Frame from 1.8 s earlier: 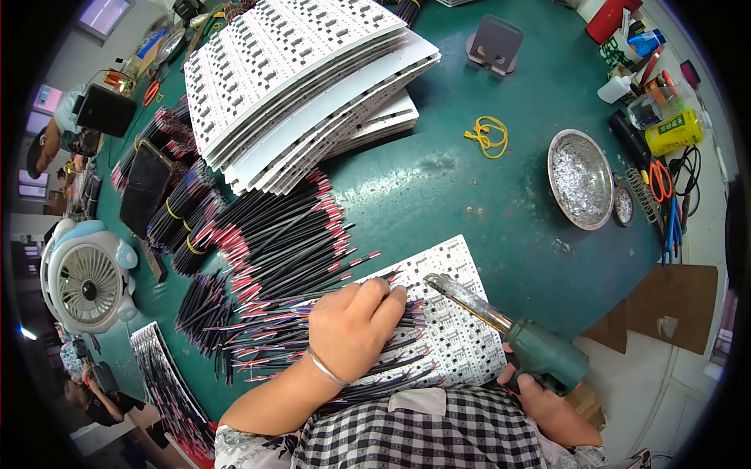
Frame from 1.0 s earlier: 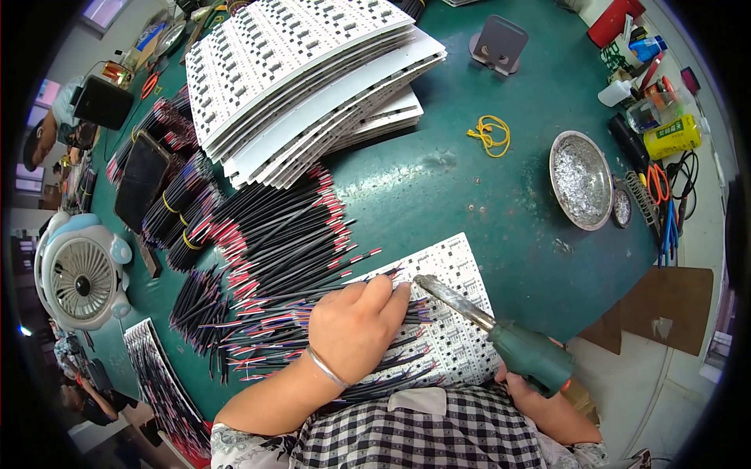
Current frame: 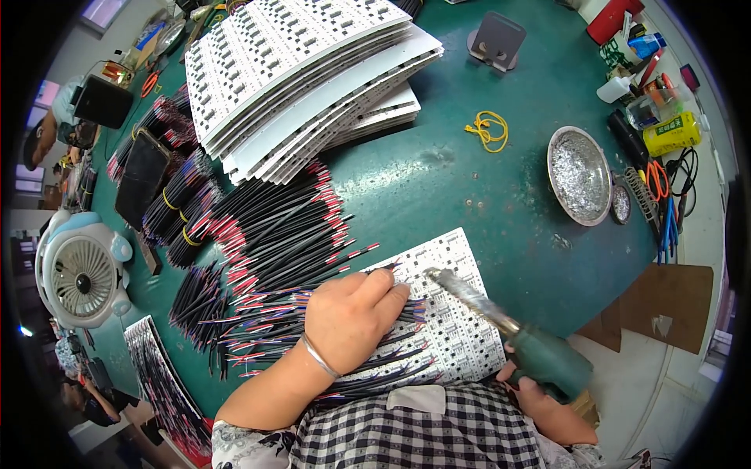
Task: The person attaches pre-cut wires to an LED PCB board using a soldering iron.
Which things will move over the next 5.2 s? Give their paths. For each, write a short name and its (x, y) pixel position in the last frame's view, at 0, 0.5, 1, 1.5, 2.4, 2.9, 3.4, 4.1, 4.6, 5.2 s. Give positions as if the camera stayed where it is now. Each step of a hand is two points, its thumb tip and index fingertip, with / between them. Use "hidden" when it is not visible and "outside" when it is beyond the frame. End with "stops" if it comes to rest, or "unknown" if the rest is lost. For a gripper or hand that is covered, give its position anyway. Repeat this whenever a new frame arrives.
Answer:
green soldering gun: (539, 353) (554, 353) (523, 362) (522, 365) (535, 373) (544, 373) (523, 377) (527, 379) (521, 380) (542, 382)
bunch of black wires with purple tips: (345, 313) (345, 326) (353, 327) (356, 327) (354, 329) (355, 346) (362, 346) stops
left hand: (387, 308)/(402, 290) (391, 323)/(396, 308) (392, 324)/(409, 305) (394, 323)/(411, 304) (396, 323)/(410, 308) (392, 348)/(401, 336) (405, 340)/(416, 322) (407, 336)/(417, 321) (408, 336)/(419, 322) (400, 337)/(418, 323)
right hand: (506, 381)/(507, 352) (530, 384)/(523, 344) (501, 387)/(503, 364) (499, 384)/(501, 359) (505, 388)/(502, 375) (517, 392)/(516, 363) (500, 397)/(499, 381) (500, 394)/(497, 378) (501, 393)/(499, 381) (509, 404)/(504, 373)

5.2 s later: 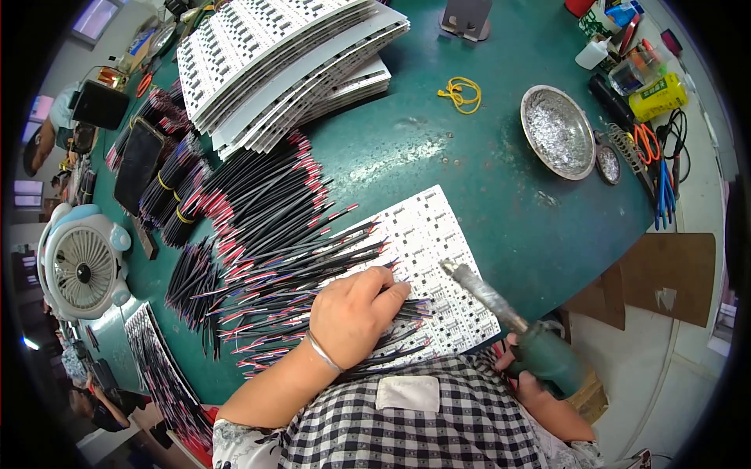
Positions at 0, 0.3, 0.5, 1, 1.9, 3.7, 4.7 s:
green soldering gun: (541, 351) (557, 342) (536, 357) (517, 364) (514, 363) (525, 359) (521, 359)
bunch of black wires with purple tips: (349, 310) (332, 335) (345, 326) (354, 325) stops
left hand: (386, 303)/(403, 288) (380, 322)/(396, 305) (383, 324)/(396, 306) (392, 319)/(407, 303) (392, 316)/(409, 300) (396, 316)/(410, 303) (398, 320)/(412, 306)
right hand: (507, 375)/(500, 343) (529, 369)/(521, 328) (506, 380)/(502, 349) (489, 389)/(492, 361) (491, 377)/(493, 358) (502, 379)/(498, 362) (501, 379)/(501, 357)

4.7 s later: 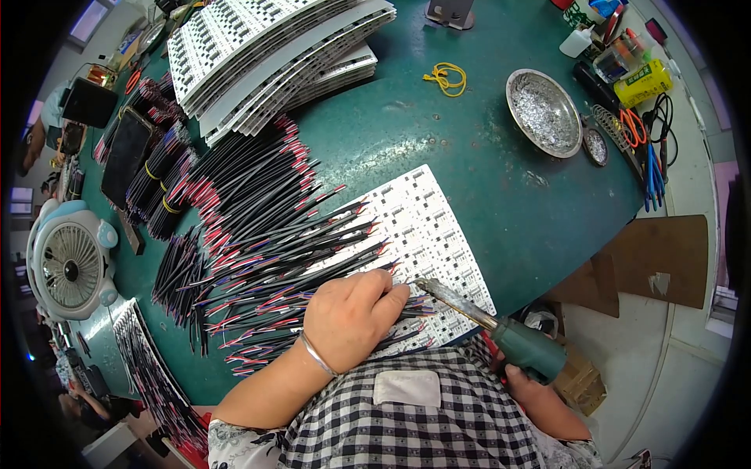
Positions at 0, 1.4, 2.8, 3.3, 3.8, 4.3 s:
green soldering gun: (519, 345) (524, 355) (523, 356) (559, 352) (543, 363) (522, 371)
bunch of black wires with purple tips: (345, 313) (355, 327) (356, 329) (341, 351) (361, 348) (361, 345)
left hand: (390, 306)/(404, 291) (395, 320)/(411, 303) (397, 321)/(413, 308) (387, 345)/(403, 324) (396, 339)/(412, 322) (395, 337)/(420, 318)
right hand: (499, 366)/(498, 344) (503, 383)/(508, 361) (510, 378)/(517, 351) (544, 383)/(528, 342) (522, 389)/(520, 364) (503, 391)/(506, 375)

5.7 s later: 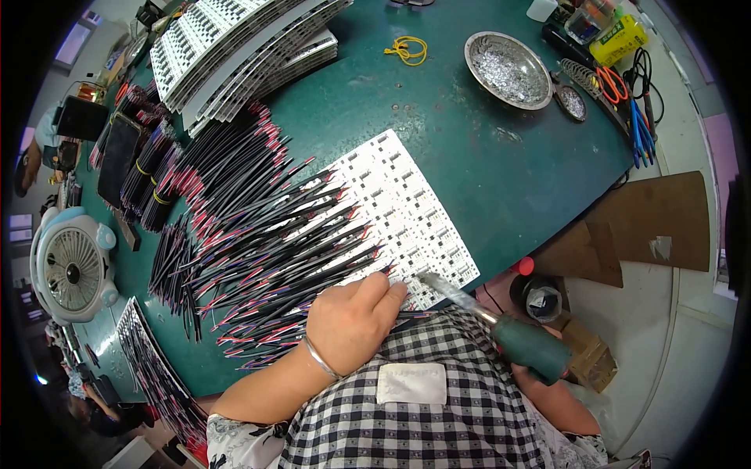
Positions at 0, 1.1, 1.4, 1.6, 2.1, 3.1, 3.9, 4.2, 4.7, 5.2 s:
green soldering gun: (521, 341) (528, 347) (524, 348) (519, 348) (534, 350) (542, 342) (501, 220) (520, 216) (520, 210) (523, 209)
white LED PCB panel with wires: (371, 224) (371, 224) (371, 224) (371, 224) (371, 224) (371, 224) (342, 248) (355, 248) stops
bunch of black wires with purple tips: (347, 318) (354, 329) (353, 328) (353, 327) (353, 326) (353, 328) (345, 332) (175, 271) (189, 288) (169, 251)
left hand: (384, 315)/(402, 288) (394, 321)/(407, 305) (393, 319)/(408, 303) (394, 319)/(407, 301) (393, 319)/(406, 301) (391, 323)/(407, 308) (385, 330)/(395, 315) (196, 235)/(199, 212) (206, 303)/(178, 277) (153, 275)/(151, 247)
right hand: (504, 359)/(507, 340) (507, 370)/(508, 353) (506, 370)/(507, 350) (503, 375)/(503, 350) (510, 368)/(512, 352) (517, 370)/(520, 339) (495, 255)/(477, 219) (521, 244)/(499, 218) (521, 238)/(501, 210) (521, 240)/(502, 212)

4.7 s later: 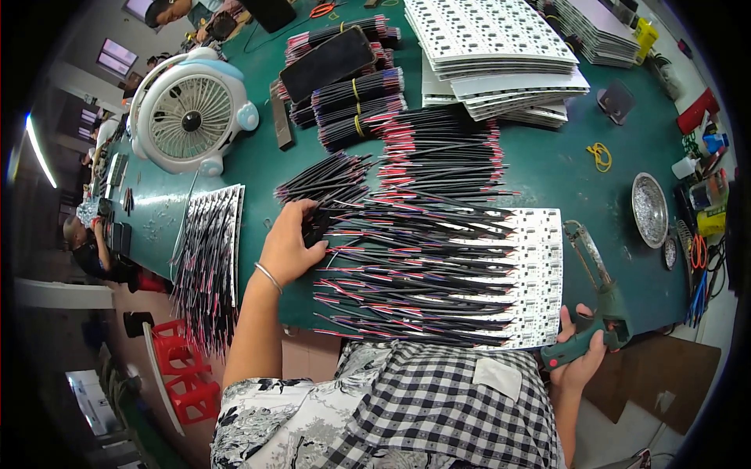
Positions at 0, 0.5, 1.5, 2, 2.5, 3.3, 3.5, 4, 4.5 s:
green soldering gun: (609, 311) (610, 311) (603, 315) (603, 319) (609, 315) (628, 295) (623, 298) (605, 307) (621, 328)
bunch of black wires with purple tips: (317, 218) (317, 175) hidden hidden hidden hidden hidden hidden hidden
bunch of black wires with red tips: hidden hidden (441, 144) (357, 99) (541, 146) (487, 201) (465, 215) (466, 222) (472, 184)
left hand: (323, 240)/(314, 202) (283, 183)/(303, 158) (440, 159)/(452, 145) (363, 74)/(367, 68) (550, 111)/(555, 107) (509, 218)/(537, 201) (486, 234)/(510, 213) (486, 240)/(509, 223) (496, 206)/(520, 181)
right hand: (600, 330)/(596, 305) (599, 332)/(594, 307) (594, 335)/(590, 306) (592, 337)/(585, 311) (601, 335)/(595, 308) (624, 320)/(609, 289) (618, 324)/(608, 293) (597, 324)/(579, 301) (594, 331)/(599, 312)

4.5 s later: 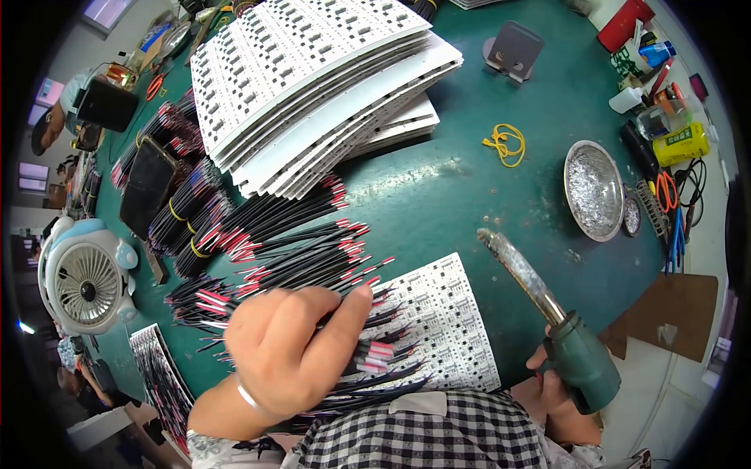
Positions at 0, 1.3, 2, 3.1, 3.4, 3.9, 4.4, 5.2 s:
green soldering gun: (577, 351) (522, 356) (529, 358) (524, 359) (529, 360) (553, 357) (545, 361) (531, 370)
bunch of black wires with red tips: (295, 329) (357, 308) (354, 304) (354, 302) (353, 302) (353, 301) (356, 341) (360, 328)
left hand: (343, 328)/(359, 291) (399, 306)/(413, 289) (398, 319)/(413, 288) (397, 308)/(411, 292) (398, 314)/(413, 293) (390, 315)/(412, 292) (397, 338)/(415, 316) (403, 324)/(420, 309)
right hand: (541, 365)/(546, 335) (501, 376)/(507, 347) (499, 382)/(514, 348) (501, 382)/(503, 363) (506, 379)/(506, 360) (520, 379)/(523, 356) (519, 382)/(522, 359) (505, 395)/(509, 369)

